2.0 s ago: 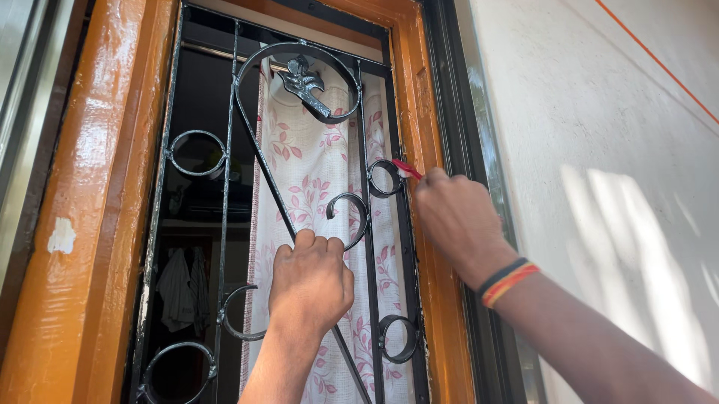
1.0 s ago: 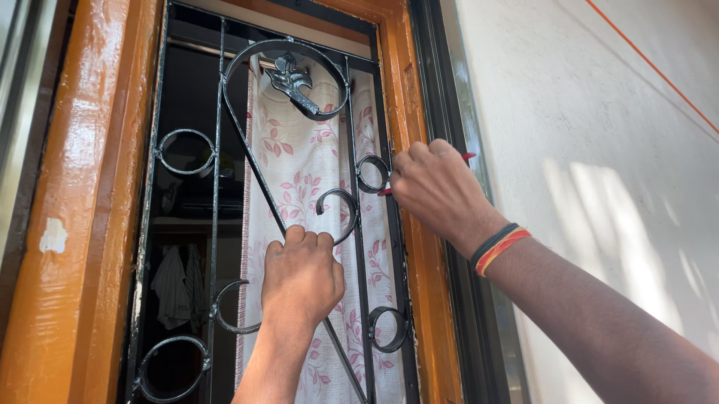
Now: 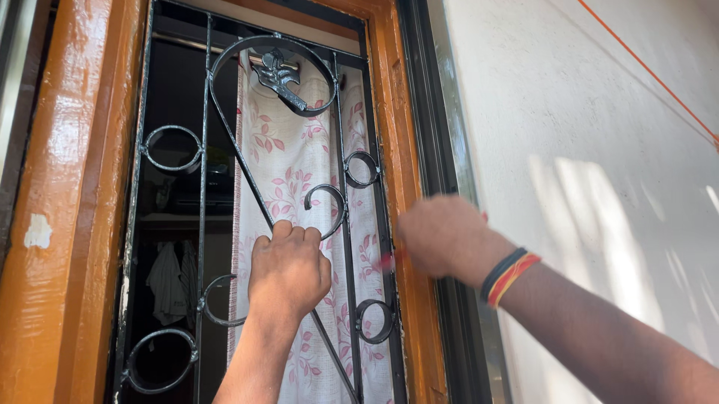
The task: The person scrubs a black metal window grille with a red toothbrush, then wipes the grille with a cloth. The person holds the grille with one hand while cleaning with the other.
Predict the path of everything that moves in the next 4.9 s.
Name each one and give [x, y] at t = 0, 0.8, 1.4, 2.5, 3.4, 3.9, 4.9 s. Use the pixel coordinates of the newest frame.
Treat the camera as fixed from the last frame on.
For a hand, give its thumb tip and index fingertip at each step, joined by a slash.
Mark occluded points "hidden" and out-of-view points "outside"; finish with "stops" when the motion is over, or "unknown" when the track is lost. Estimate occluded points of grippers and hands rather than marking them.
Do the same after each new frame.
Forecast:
red toothbrush: [418, 247] [402, 271] [374, 188] [376, 311] [399, 301] [393, 235] [392, 309]
right hand: [420, 252]/[432, 248] [415, 265]/[429, 269] [379, 197]/[384, 187] [393, 341]/[392, 318] [420, 316]/[426, 316] [417, 254]/[412, 239] [434, 336]/[399, 307]

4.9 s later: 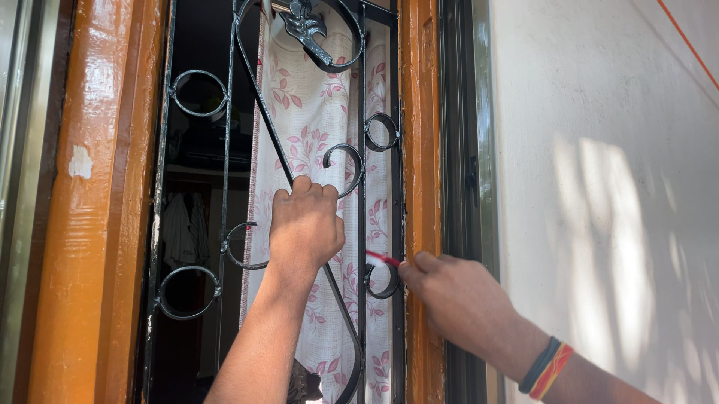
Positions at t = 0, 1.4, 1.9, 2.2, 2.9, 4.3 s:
red toothbrush: [401, 266] [383, 335] [441, 310] [427, 320] [398, 341] [429, 322]
right hand: [438, 294]/[408, 265] [388, 355]/[386, 328] [464, 374]/[459, 372] unknown

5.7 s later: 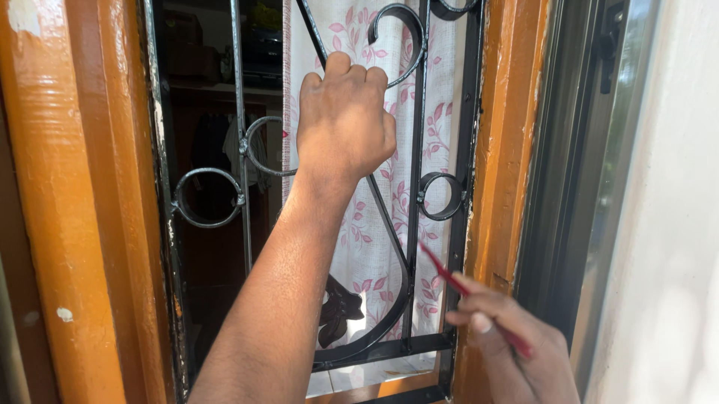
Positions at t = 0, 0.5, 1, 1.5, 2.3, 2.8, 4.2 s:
red toothbrush: [466, 294] [455, 378] [557, 226] outside [523, 113] [506, 173] [526, 272]
left hand: [373, 112]/[370, 100] [375, 115]/[373, 103] [386, 105]/[379, 89] [387, 74]/[379, 62] [384, 75]/[378, 63] [381, 85]/[378, 72] [377, 107]/[375, 96]
right hand: [475, 311]/[461, 311] [460, 380]/[468, 392] [570, 229]/[559, 234] outside [547, 135]/[538, 135] [531, 200]/[516, 191] [588, 332]/[554, 308]

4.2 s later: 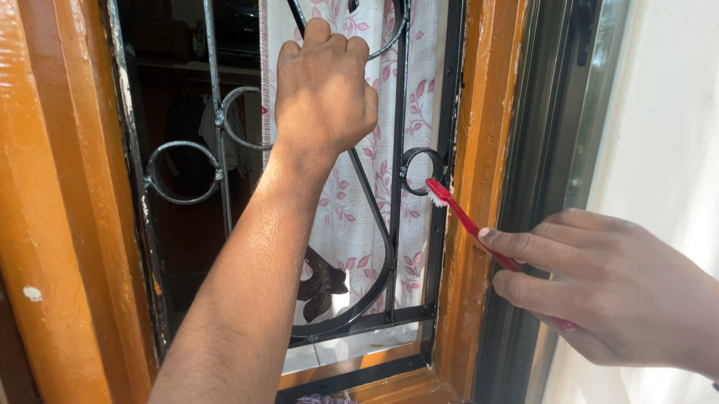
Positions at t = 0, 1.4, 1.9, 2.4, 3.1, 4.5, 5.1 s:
red toothbrush: [494, 247] [447, 304] [439, 265] [460, 280] [435, 347] outside hidden
left hand: [350, 83]/[349, 71] [354, 100]/[349, 91] [352, 150]/[311, 132] [352, 125]/[308, 145] [339, 125]/[301, 142] [336, 114]/[289, 118] [336, 117]/[289, 120]
right hand: [547, 301]/[517, 280] [486, 340]/[469, 335] [433, 275]/[426, 275] [442, 289]/[427, 289] [442, 356]/[425, 345] outside outside

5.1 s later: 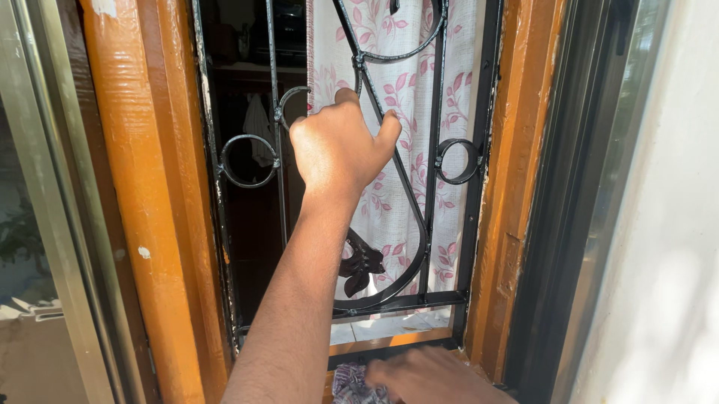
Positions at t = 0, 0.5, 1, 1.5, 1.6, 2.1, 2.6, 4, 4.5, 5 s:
purple and white checked cloth: [359, 386] [374, 352] [443, 200] [433, 217] [435, 241] [433, 218] [446, 261] [469, 266] [470, 259] [470, 244]
left hand: [389, 115]/[347, 118] [395, 111]/[351, 116] [398, 102]/[353, 106] stops
right hand: [386, 397]/[386, 387] [392, 355]/[393, 345] [451, 214]/[442, 203] [440, 217]/[435, 233] [435, 248]/[433, 254] [432, 213]/[429, 222] [433, 268]/[446, 249] [493, 331]/[459, 278] [478, 330]/[453, 265] [484, 321]/[454, 253]

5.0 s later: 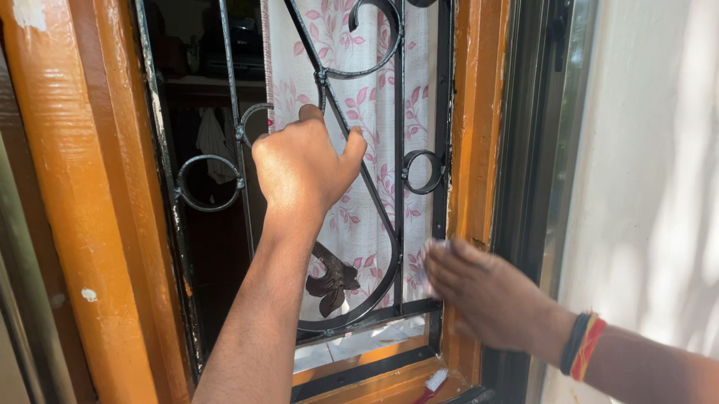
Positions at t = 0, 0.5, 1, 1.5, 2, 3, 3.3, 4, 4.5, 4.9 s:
purple and white checked cloth: [430, 260] [437, 217] [434, 229] [432, 241] [406, 266] [389, 238] [388, 210] [385, 221] [386, 226] [367, 197]
left hand: [353, 130]/[311, 133] [353, 133]/[310, 138] [355, 132]/[309, 131] [357, 130]/[314, 136] [354, 129]/[310, 134] [353, 119]/[311, 126] [354, 112]/[308, 118] [350, 107]/[302, 109] [351, 98]/[302, 96] [350, 97]/[303, 106]
right hand: [448, 331]/[415, 268] [444, 283]/[429, 223] [445, 297]/[431, 225] [458, 285]/[427, 251] [430, 274]/[425, 270] [402, 214]/[383, 223] [408, 184]/[379, 198] [406, 196]/[384, 218] [394, 213]/[394, 238] [381, 168]/[369, 191]

